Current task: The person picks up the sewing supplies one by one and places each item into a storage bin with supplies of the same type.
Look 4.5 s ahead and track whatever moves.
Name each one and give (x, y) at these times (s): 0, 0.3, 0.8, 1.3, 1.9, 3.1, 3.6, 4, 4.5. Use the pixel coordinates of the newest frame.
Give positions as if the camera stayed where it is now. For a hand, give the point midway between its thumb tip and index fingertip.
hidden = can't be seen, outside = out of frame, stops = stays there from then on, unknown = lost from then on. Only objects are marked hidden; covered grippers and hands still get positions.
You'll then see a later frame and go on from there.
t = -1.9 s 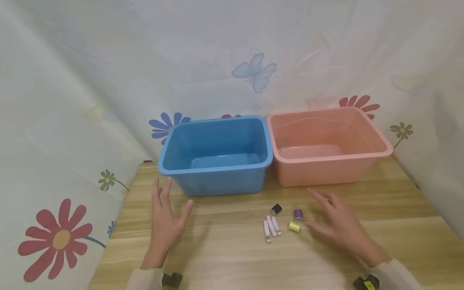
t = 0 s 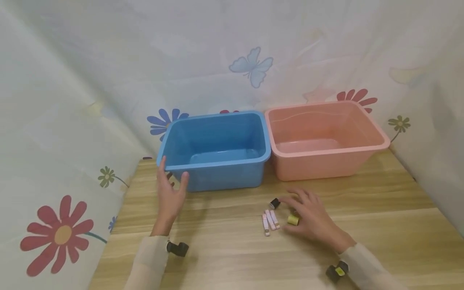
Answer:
small pink stick-shaped sewing item with metal tip: (275, 219) (275, 219) (275, 219) (275, 219) (274, 218) (274, 211) (272, 204) (272, 200) (270, 193)
left hand: (173, 165) (170, 162) (165, 159) stops
right hand: (275, 210) (279, 209) (276, 210) (268, 215) (267, 216) (267, 210) (266, 203) (265, 199) (264, 193)

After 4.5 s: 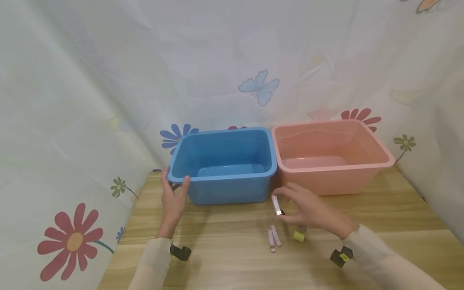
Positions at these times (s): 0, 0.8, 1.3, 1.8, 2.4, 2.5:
small pink stick-shaped sewing item with metal tip: (276, 205) (269, 180) (263, 169) (255, 154) (241, 142) (237, 141)
right hand: (270, 205) (262, 182) (257, 170) (250, 158) (236, 144) (232, 143)

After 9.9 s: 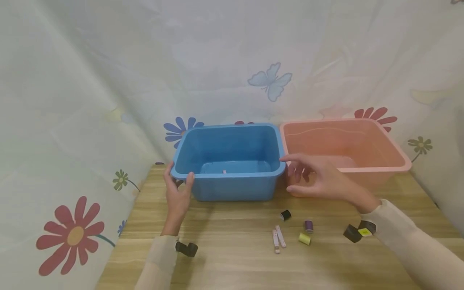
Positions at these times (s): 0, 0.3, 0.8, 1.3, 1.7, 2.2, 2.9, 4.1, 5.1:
right hand: (279, 174) (283, 180) (284, 191) (282, 201) (282, 209) (281, 219) (274, 229) stops

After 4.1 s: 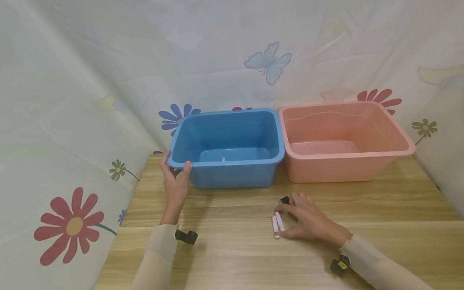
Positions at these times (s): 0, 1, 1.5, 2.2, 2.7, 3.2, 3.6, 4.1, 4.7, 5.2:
small pink stick-shaped sewing item with metal tip: (280, 222) (280, 220) (280, 217) (281, 207) (280, 202) (282, 197) (284, 192) (285, 183) (283, 173) (279, 166)
right hand: (272, 221) (272, 219) (273, 215) (273, 206) (272, 201) (274, 196) (276, 192) (276, 183) (274, 174) (271, 168)

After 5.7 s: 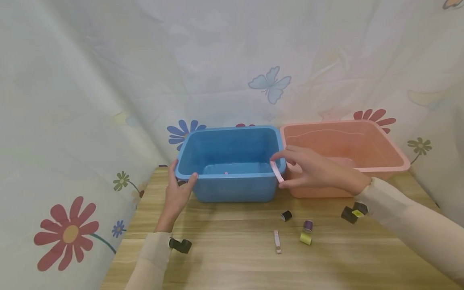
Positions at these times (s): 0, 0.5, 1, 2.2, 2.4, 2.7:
small pink stick-shaped sewing item with metal tip: (277, 172) (273, 167) (269, 161) (253, 144) (248, 142) (241, 141)
right hand: (269, 173) (266, 169) (262, 163) (246, 146) (242, 144) (235, 143)

